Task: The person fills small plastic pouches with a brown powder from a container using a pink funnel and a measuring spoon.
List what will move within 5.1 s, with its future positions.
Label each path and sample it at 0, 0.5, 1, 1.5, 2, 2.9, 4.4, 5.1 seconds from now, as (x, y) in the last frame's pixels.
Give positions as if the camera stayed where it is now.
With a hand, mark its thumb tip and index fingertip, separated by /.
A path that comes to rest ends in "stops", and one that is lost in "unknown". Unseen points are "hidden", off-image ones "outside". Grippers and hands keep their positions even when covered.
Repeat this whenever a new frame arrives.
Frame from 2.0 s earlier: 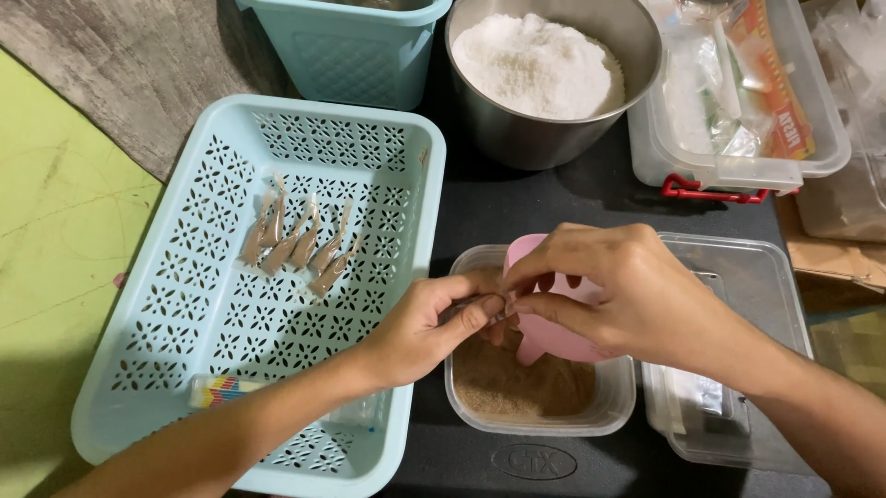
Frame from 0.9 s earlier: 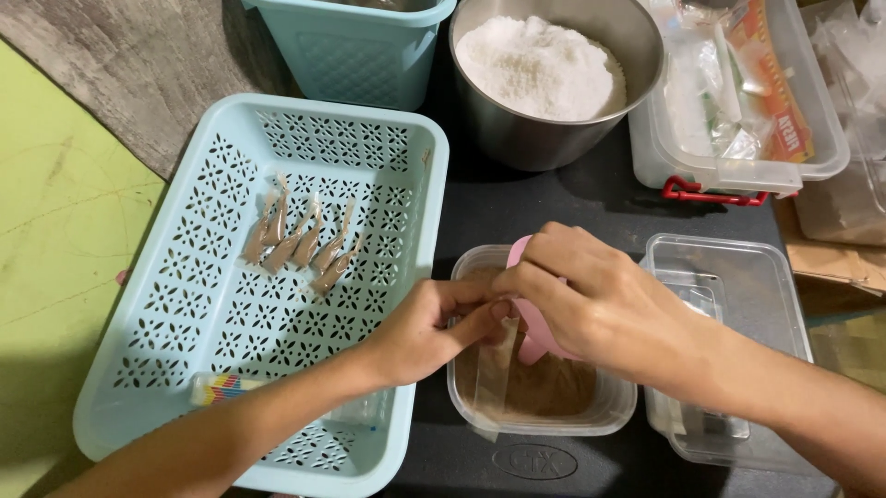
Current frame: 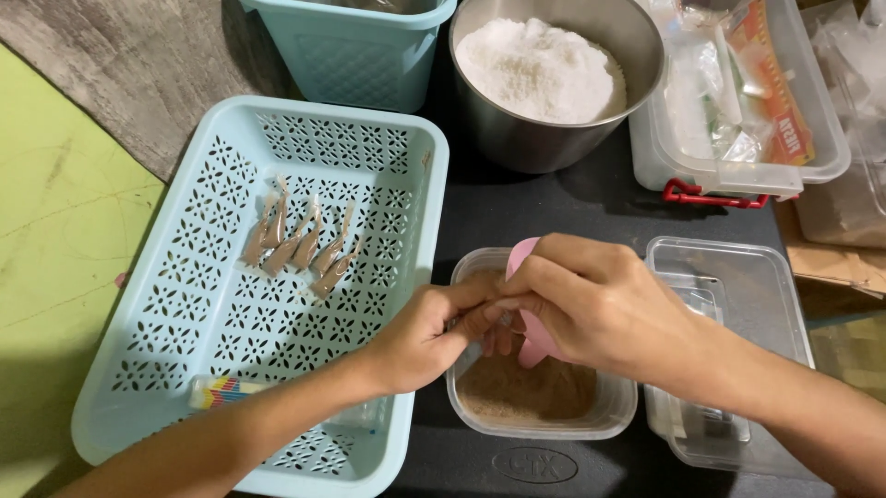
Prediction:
left hand: (503, 313)/(530, 310) (500, 313)/(534, 299) (503, 322)/(513, 344) (500, 309)/(515, 331) (505, 311)/(523, 327) (516, 351)/(516, 334) (513, 333)/(521, 311) (513, 330)/(518, 303)
right hand: (517, 278)/(514, 290) (509, 284)/(492, 263) (499, 314)/(533, 314) (520, 298)/(512, 282) (526, 300)/(519, 263) (529, 328)/(532, 313) (515, 322)/(511, 313) (520, 312)/(522, 305)

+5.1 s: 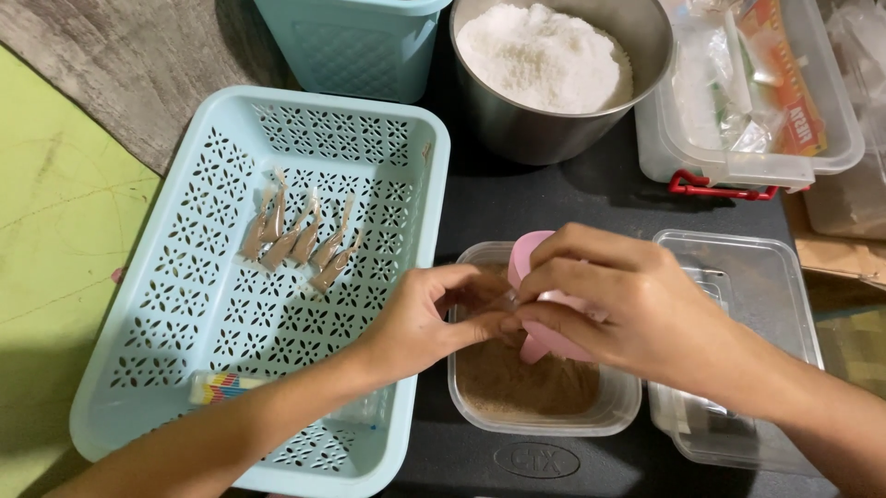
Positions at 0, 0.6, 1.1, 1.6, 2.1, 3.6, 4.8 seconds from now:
pink plastic funnel: (558, 299) (557, 305) (558, 303) (558, 297) (559, 301) (562, 303) (619, 244)
narrow clear plastic pouch: (507, 304) (513, 310) (510, 311) (503, 308) (507, 299) (497, 316) (490, 341)
left hand: (515, 327)/(521, 299) (512, 321)/(522, 303) (512, 318)/(515, 305) (505, 307)/(508, 299) (508, 307)/(504, 303) (513, 318)/(522, 305) (520, 334)/(523, 321)
right hand: (522, 309)/(524, 302) (541, 301)/(507, 245) (539, 288)/(507, 239) (504, 313)/(523, 254) (521, 296)/(539, 256) (525, 298)/(518, 289) (655, 320)/(662, 305)

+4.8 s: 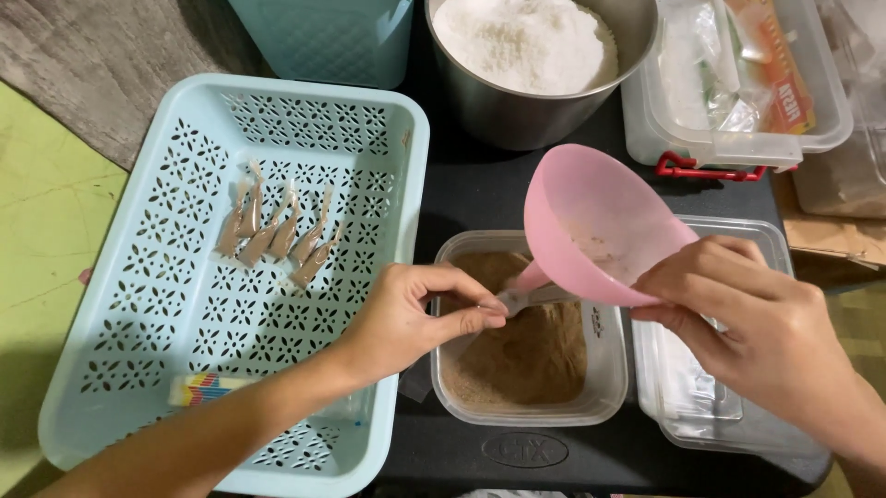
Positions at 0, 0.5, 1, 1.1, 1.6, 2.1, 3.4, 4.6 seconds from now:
pink plastic funnel: (602, 230) (624, 207) (663, 187) (666, 181) (663, 187) (662, 187) (644, 195) (632, 179)
narrow clear plastic pouch: (471, 332) (474, 331) (464, 337) (464, 336) (465, 338) (465, 336) (463, 347) (443, 284)
left hand: (501, 325)/(505, 311) (501, 328)/(506, 319) (499, 327)/(500, 314) (499, 326)/(500, 315) (498, 327)/(501, 316) (497, 327)/(502, 316) (500, 324)/(507, 305) (474, 289)/(482, 262)
right hand: (640, 307)/(646, 291) (662, 265)/(656, 247) (758, 258)/(745, 232) (758, 252)/(748, 227) (750, 264)/(744, 233) (749, 262)/(741, 239) (725, 263)/(714, 237) (703, 288)/(707, 264)

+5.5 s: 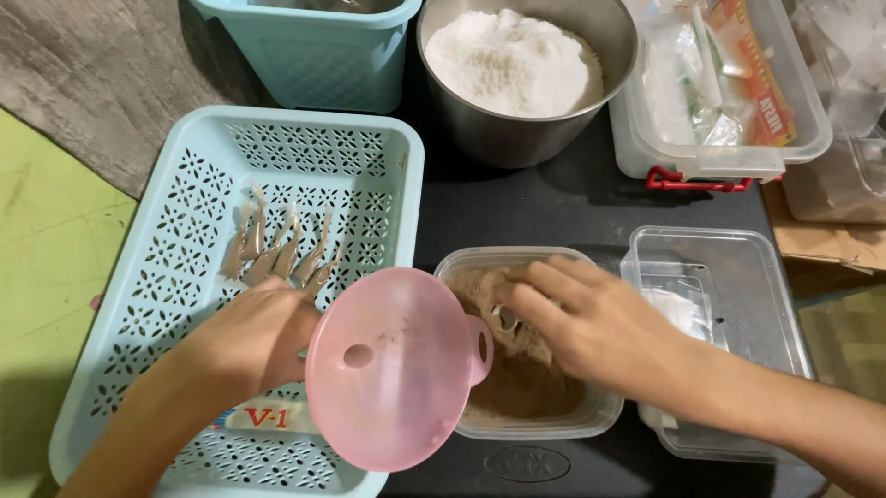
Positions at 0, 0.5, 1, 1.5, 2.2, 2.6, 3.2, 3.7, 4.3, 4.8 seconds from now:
pink plastic funnel: (393, 367) (392, 362) (393, 358) (391, 355) (397, 352) (400, 352) (397, 356) (399, 355) stops
small measuring spoon: (512, 313) (524, 304) (521, 322) (567, 300) (380, 328) (413, 303) (525, 301) (527, 310) (546, 279) (519, 319)
left hand: (324, 372)/(284, 374) (325, 375)/(302, 359) (333, 377)/(318, 361) (362, 350)/(295, 362) (345, 379)/(310, 374) (353, 375)/(303, 370) (384, 360)/(308, 375) (368, 367)/(317, 366) (347, 378)/(328, 361) (346, 377)/(340, 362)
right hand: (561, 300)/(505, 296) (560, 298)/(554, 297) (544, 322)/(530, 314) (589, 308)/(559, 293) (419, 304)/(402, 304) (457, 282)/(456, 287) (567, 294)/(540, 288) (545, 309)/(525, 301) (557, 280)/(543, 269) (534, 319)/(528, 307)

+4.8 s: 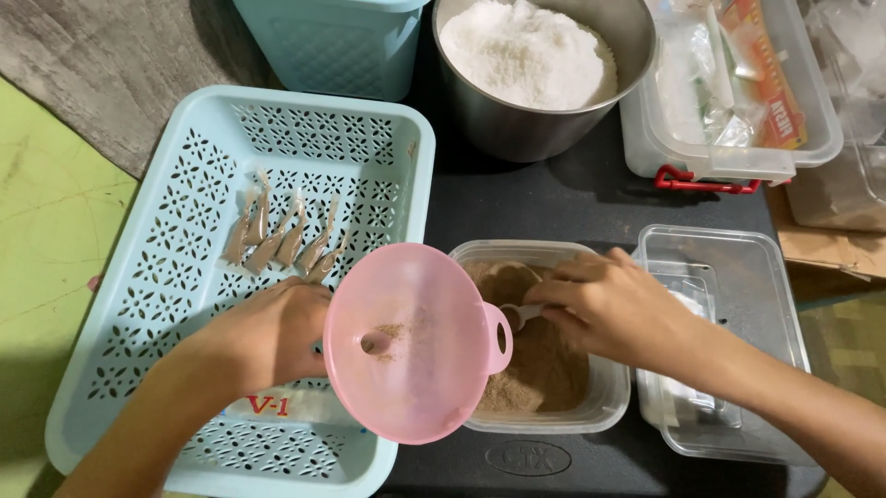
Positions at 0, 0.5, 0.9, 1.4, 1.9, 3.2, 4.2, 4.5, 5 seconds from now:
small measuring spoon: (526, 313) (548, 271) (398, 323) (393, 330) (552, 280) (574, 285) (565, 289) (564, 280) (563, 280)
left hand: (351, 366)/(344, 351) (344, 371)/(321, 361) (337, 366)/(324, 356) (337, 368)/(328, 355) (362, 352)/(310, 362) (330, 357)/(310, 365) (345, 360)/(318, 365) (350, 356)/(311, 366) (341, 361)/(318, 365)
right hand: (542, 313)/(535, 302) (569, 277)/(544, 267) (443, 311)/(424, 298) (449, 329)/(420, 316) (582, 278)/(572, 264) (586, 290)/(570, 276) (582, 299)/(560, 276) (582, 282)/(571, 268) (579, 289)/(564, 268)

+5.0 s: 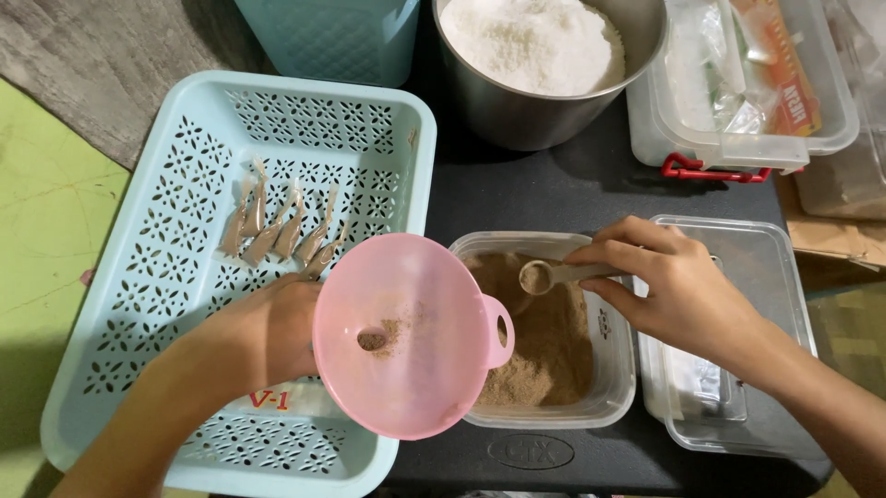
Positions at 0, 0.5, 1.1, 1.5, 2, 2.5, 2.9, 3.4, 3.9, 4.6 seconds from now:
small measuring spoon: (568, 273) (565, 282) (534, 309) (579, 286) (479, 279) (409, 305) (401, 304) (411, 327) (425, 330) (408, 322)
left hand: (340, 355)/(317, 360) (332, 351)/(313, 360) (341, 366)/(346, 333) (331, 353)/(318, 361) (338, 347)/(313, 359) (336, 357)/(317, 356) (336, 359)/(323, 354) (348, 367)/(344, 348) stops
right hand: (584, 282)/(568, 260) (580, 294)/(563, 271) (552, 313)/(539, 298) (597, 303)/(576, 273) (519, 288)/(482, 256) (456, 283)/(431, 283) (445, 293)/(427, 288) (453, 330)/(436, 313) (467, 313)/(451, 320) (443, 325)/(417, 318)

